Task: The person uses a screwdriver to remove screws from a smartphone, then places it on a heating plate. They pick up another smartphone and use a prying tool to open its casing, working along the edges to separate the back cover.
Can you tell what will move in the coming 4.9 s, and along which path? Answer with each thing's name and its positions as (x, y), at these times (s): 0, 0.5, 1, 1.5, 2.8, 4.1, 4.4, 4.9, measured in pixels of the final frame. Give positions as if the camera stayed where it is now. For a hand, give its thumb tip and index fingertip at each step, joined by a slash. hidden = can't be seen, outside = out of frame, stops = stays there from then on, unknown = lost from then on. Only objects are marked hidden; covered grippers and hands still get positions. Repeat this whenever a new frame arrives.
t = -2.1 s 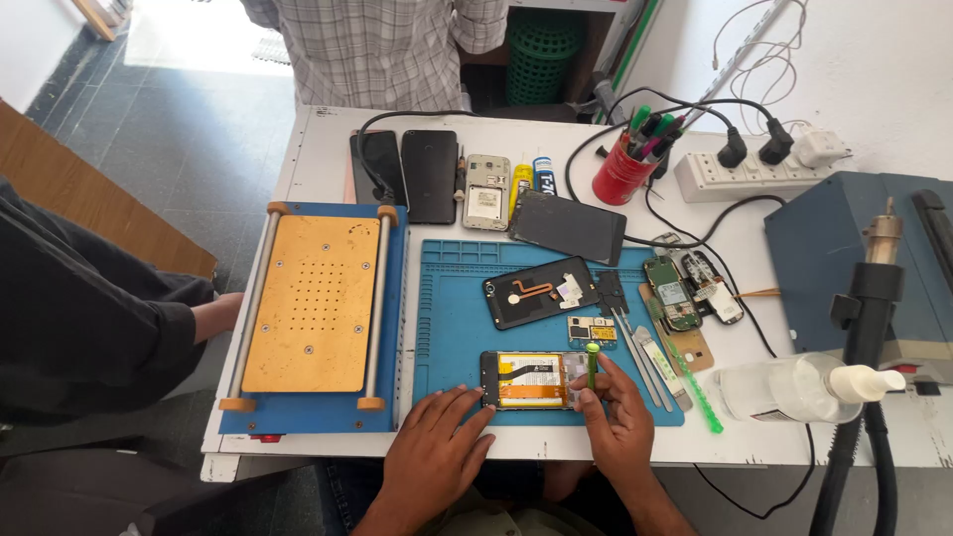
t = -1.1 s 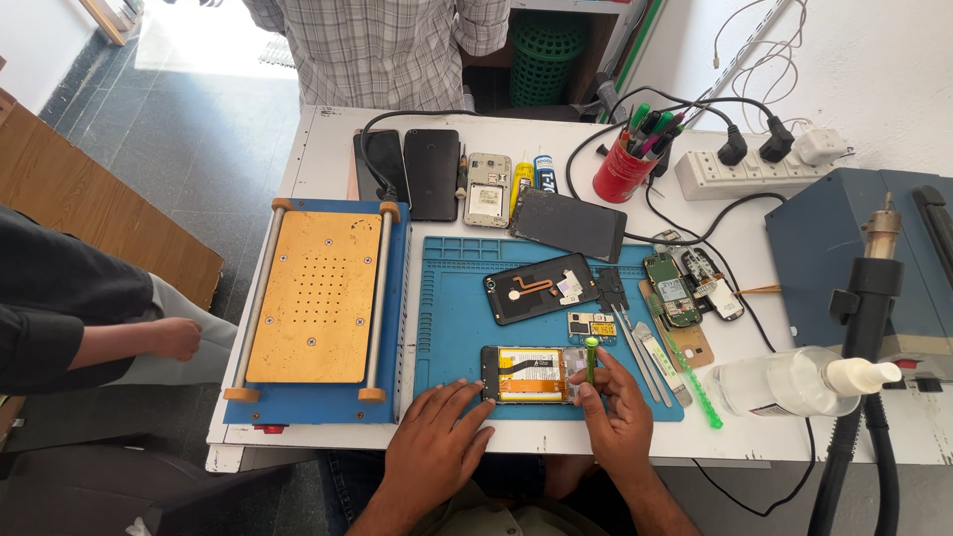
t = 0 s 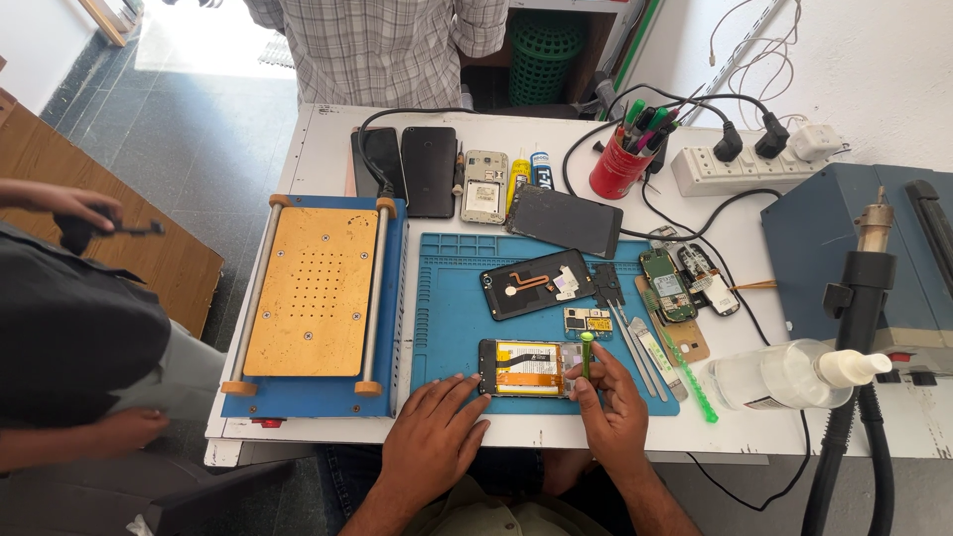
left hand: (484, 426)/(481, 397) (481, 426)/(478, 399) (480, 428)/(478, 401) (480, 427)/(479, 396) (478, 427)/(479, 397) (618, 188)/(608, 173) (514, 390)/(530, 369) (492, 429)/(490, 386)

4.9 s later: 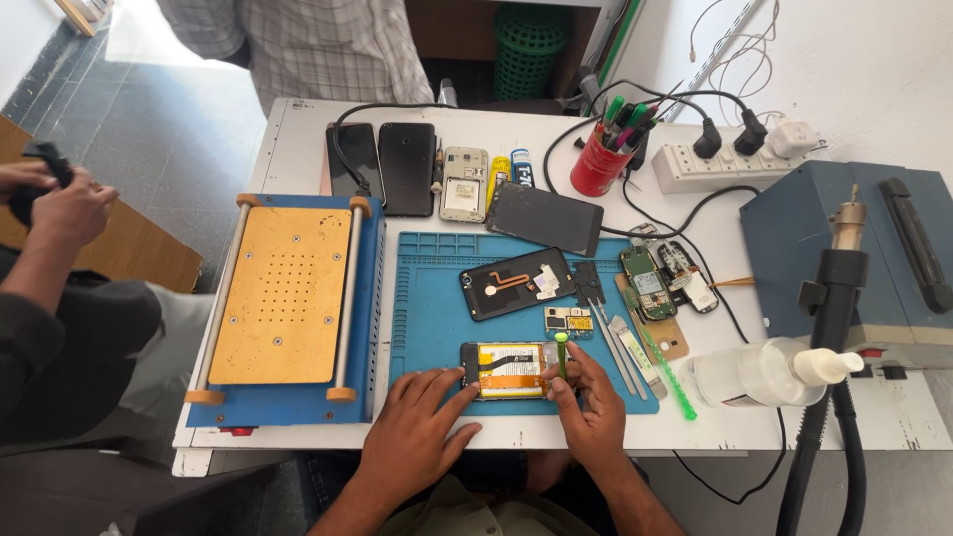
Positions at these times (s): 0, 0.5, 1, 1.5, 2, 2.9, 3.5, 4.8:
green precision screwdriver: (561, 357) (565, 360) (583, 365) (579, 364) stops
right hand: (557, 385)/(569, 345) (563, 381)/(577, 346) (566, 383)/(615, 337) (565, 384)/(608, 337) (563, 384)/(602, 336) stops

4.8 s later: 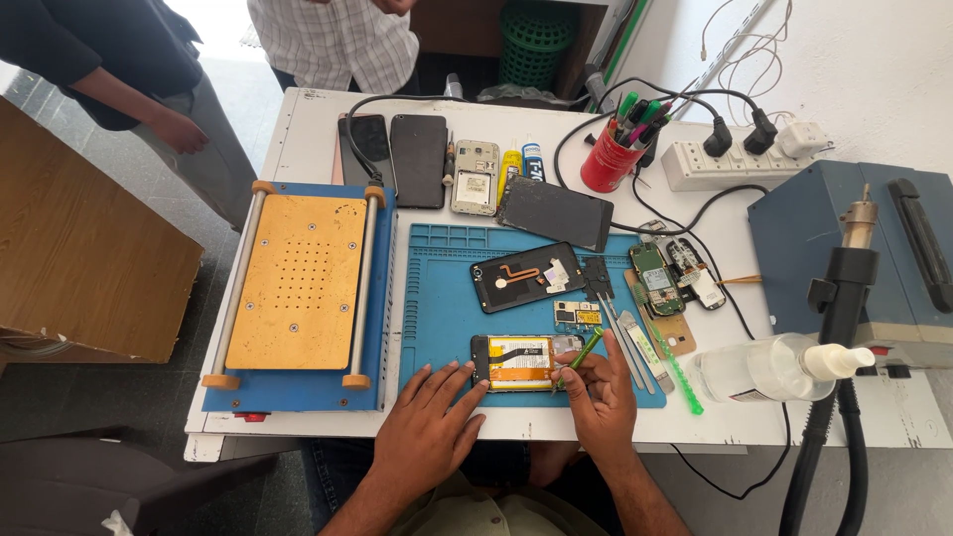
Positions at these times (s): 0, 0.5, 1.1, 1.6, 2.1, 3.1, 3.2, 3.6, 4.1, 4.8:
green precision screwdriver: (582, 354) (587, 341) (590, 337) (635, 328) (596, 322) (615, 371) (610, 375) (600, 387) (609, 372) (646, 408)
black-screen smartphone with silver edges: hidden (342, 7) (389, 142) (530, 295) (558, 337) (550, 359) (544, 359) (533, 355) (553, 372) (551, 444)
left hand: (480, 421)/(481, 384) (480, 392)/(480, 355) (392, 177)/(395, 160) (548, 344)/(527, 284) (561, 390)/(549, 320) (508, 366)/(539, 311) (515, 372)/(532, 310) (531, 381)/(513, 309) (544, 403)/(542, 323) (491, 437)/(570, 433)
right hand: (569, 377)/(605, 331) (565, 371)/(563, 348) (577, 366)/(567, 345) (609, 363)/(602, 337) (565, 373)/(575, 319) (587, 422)/(591, 382) (583, 424)/(587, 385) (576, 423)/(578, 395) (589, 400)/(589, 380) (603, 434)/(612, 416)

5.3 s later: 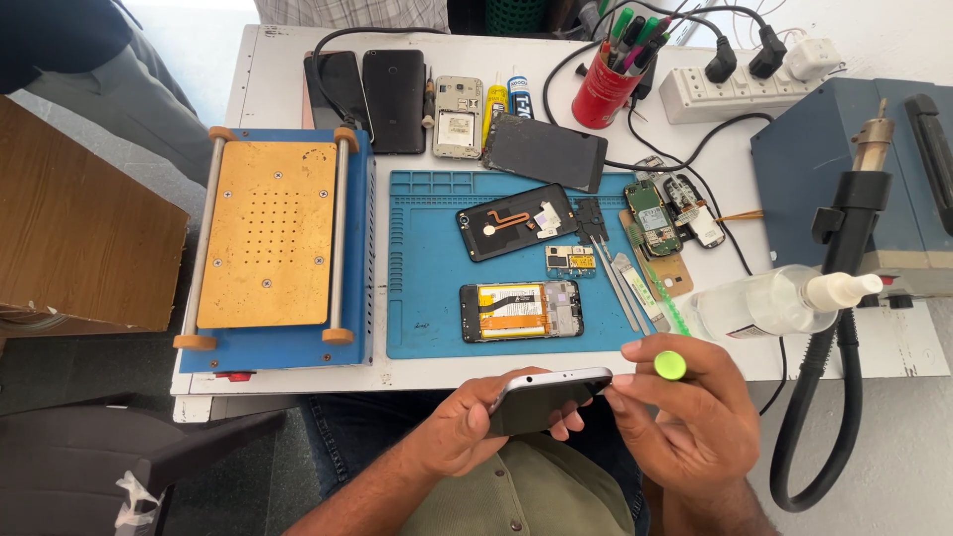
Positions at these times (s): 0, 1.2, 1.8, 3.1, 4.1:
green precision screwdriver: (670, 366) (590, 312) (664, 268) (599, 286) (599, 286)
black-screen smartphone with silver edges: (545, 400) (534, 397) (520, 389) (449, 367) (486, 304)
thin metal prying tool: (625, 292) (625, 292) hidden hidden (523, 355)
left hand: (473, 406)/(558, 378) (490, 380)/(561, 370) (468, 371)/(535, 342) (401, 331)/(468, 319) (438, 262)/(507, 279)
right hand: (606, 391)/(625, 376) (574, 357)/(575, 326) (646, 318)/(626, 276) (609, 256)/(613, 254) (549, 376)/(539, 356)

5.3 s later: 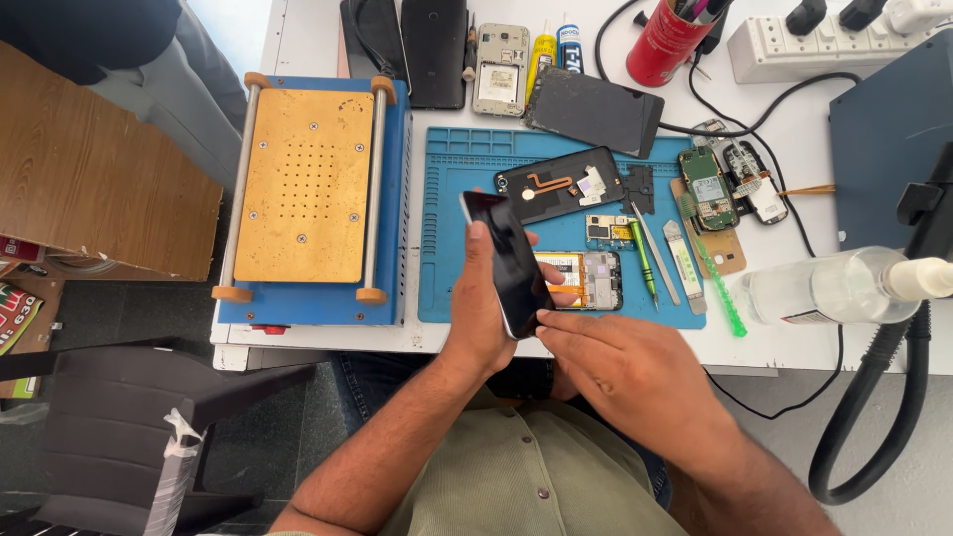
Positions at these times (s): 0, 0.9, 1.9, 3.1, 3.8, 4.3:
black-screen smartphone with silver edges: (508, 265) (501, 256) (497, 287) (509, 77) stops
thin metal prying tool: (533, 331) (557, 294) hidden hidden (674, 232) (674, 232)
left hand: (470, 228)/(533, 239) (470, 224)/(498, 217) (475, 262)/(509, 245) (509, 313)/(507, 269) (527, 326)/(510, 261) (531, 325)/(520, 250)
right hand: (559, 355)/(543, 332) (561, 325)/(559, 305) (664, 234)/(667, 208) (510, 112)/(514, 102) (706, 263)/(705, 246) (634, 277)/(646, 264)

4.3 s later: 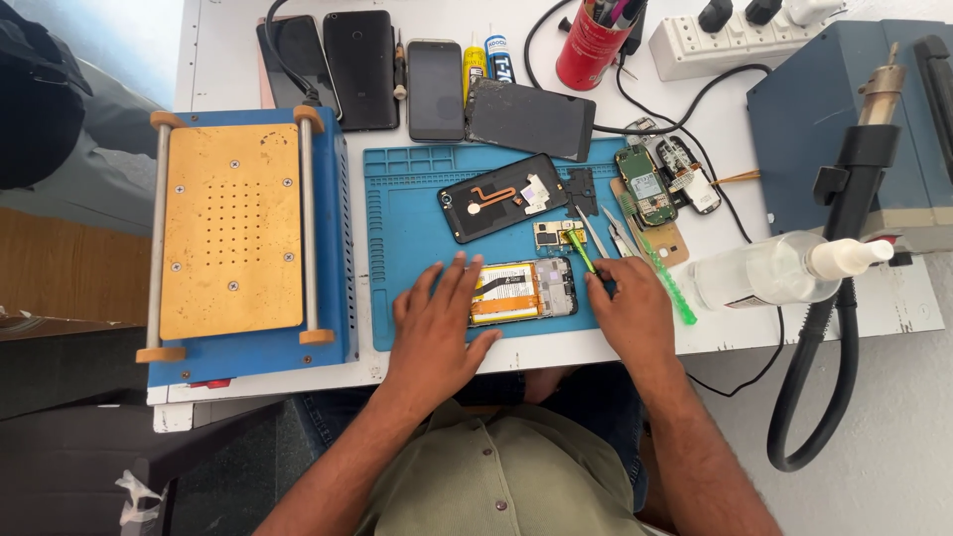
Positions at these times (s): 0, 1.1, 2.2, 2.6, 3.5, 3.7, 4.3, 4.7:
opened smartphone with yellow battery and cracked screen: (512, 292) (480, 264) (470, 258) (470, 263) (260, 318) (235, 313) (226, 215) (242, 216)
green precision screwdriver: (584, 256) (622, 249) (564, 279) stops
left hand: (494, 336)/(474, 263) (434, 272)/(487, 266) (420, 260)/(489, 255) (425, 269)/(488, 261) (171, 342)/(287, 282) (171, 348)/(271, 277) (269, 245)/(189, 176) (284, 240)/(204, 187)
right hand: (588, 276)/(599, 261) (617, 277)/(625, 264) (587, 286)/(581, 271) (588, 285)/(589, 265) stops

